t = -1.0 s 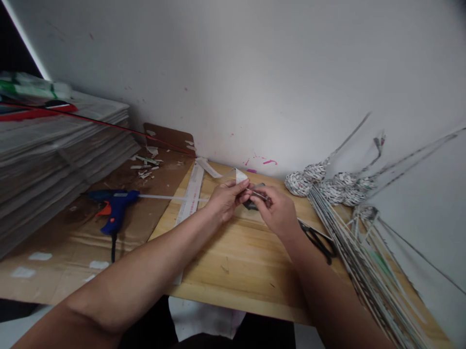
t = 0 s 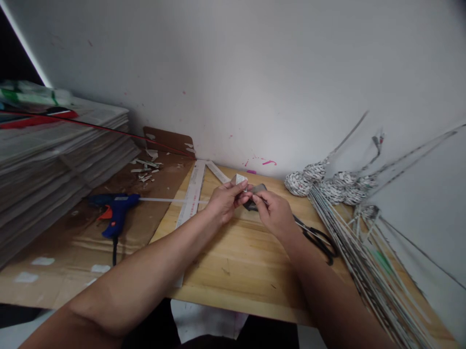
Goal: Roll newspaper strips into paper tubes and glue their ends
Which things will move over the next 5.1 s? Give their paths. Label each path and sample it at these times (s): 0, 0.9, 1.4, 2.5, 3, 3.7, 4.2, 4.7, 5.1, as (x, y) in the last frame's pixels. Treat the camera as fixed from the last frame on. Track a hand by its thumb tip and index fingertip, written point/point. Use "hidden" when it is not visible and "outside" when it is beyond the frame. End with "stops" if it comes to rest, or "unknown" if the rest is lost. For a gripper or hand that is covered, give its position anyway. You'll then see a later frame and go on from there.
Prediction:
partly rolled newspaper strip tube: (250, 194) (251, 195) (249, 196) (252, 195) (248, 192) (233, 189) (239, 183) stops
left hand: (246, 182)/(247, 184) (246, 182)/(246, 183) (245, 181)/(245, 183) (247, 182)/(249, 185) (245, 179)/(247, 181) (227, 162)/(226, 165) (237, 191)/(238, 183) (239, 177)/(236, 180) (229, 167)/(228, 173)
right hand: (254, 198)/(251, 199) (254, 198)/(252, 201) (253, 199)/(251, 203) (255, 199)/(253, 203) (250, 195)/(247, 196) (233, 190)/(235, 196) (240, 184)/(238, 189) stops

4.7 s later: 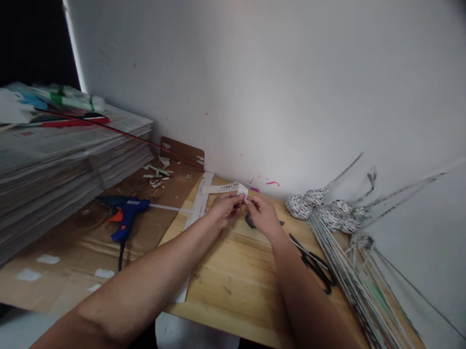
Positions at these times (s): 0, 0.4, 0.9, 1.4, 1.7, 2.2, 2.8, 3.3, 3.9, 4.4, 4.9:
small gray stone-like block: (250, 221) (250, 221) (250, 221) (250, 221) (250, 221) (250, 221) (250, 221) (250, 221) (250, 221) (255, 211) (247, 204)
left hand: (247, 194)/(243, 197) (239, 184)/(236, 190) (238, 185)/(234, 190) (249, 195)/(245, 198) (247, 191)/(243, 195) (244, 191)/(240, 193) (241, 189)/(240, 191) stops
right hand: (246, 201)/(243, 206) (246, 201)/(245, 207) (247, 201)/(244, 205) (242, 204)/(242, 204) (244, 201)/(244, 207) (245, 200)/(245, 207) (244, 202)/(244, 206) (244, 203)/(244, 207) (250, 200)/(252, 205) (262, 200)/(259, 203) (246, 203)/(243, 197)

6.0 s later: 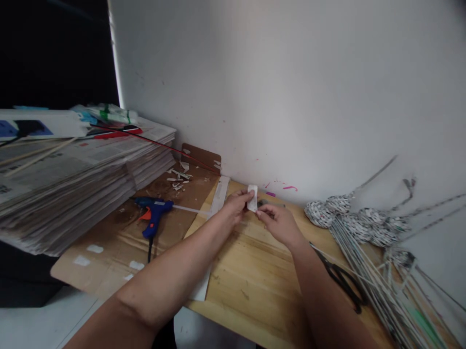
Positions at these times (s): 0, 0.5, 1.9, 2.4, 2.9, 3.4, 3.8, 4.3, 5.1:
partly rolled newspaper strip tube: (256, 210) (254, 214) (263, 208) (263, 207) (261, 209) (261, 207) stops
left hand: (258, 190)/(253, 193) (243, 182)/(236, 180) (262, 206)/(262, 201) (263, 207)/(262, 201) (262, 203)/(259, 202) (264, 202)/(258, 200) (265, 199)/(259, 198) (267, 204)/(263, 204) (264, 203)/(262, 204)
right hand: (258, 211)/(256, 215) (257, 215)/(257, 221) (266, 206)/(263, 209) stops

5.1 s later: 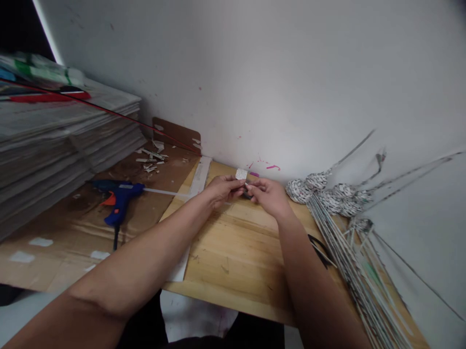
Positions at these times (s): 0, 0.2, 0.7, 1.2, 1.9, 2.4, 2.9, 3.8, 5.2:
left hand: (246, 182)/(244, 183) (247, 182)/(244, 182) (247, 181)/(241, 182) (246, 179)/(241, 180) (247, 180)/(244, 181) (245, 184)/(244, 182) (245, 186)/(243, 182) (242, 185)/(242, 181) (236, 183)/(234, 180)

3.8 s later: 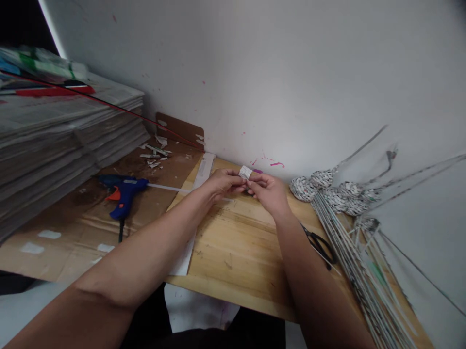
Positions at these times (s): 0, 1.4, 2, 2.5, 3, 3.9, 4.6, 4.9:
left hand: (246, 182)/(245, 177) (239, 180)/(238, 177) (235, 178)/(239, 173) (247, 181)/(247, 176) (249, 178)/(246, 176) stops

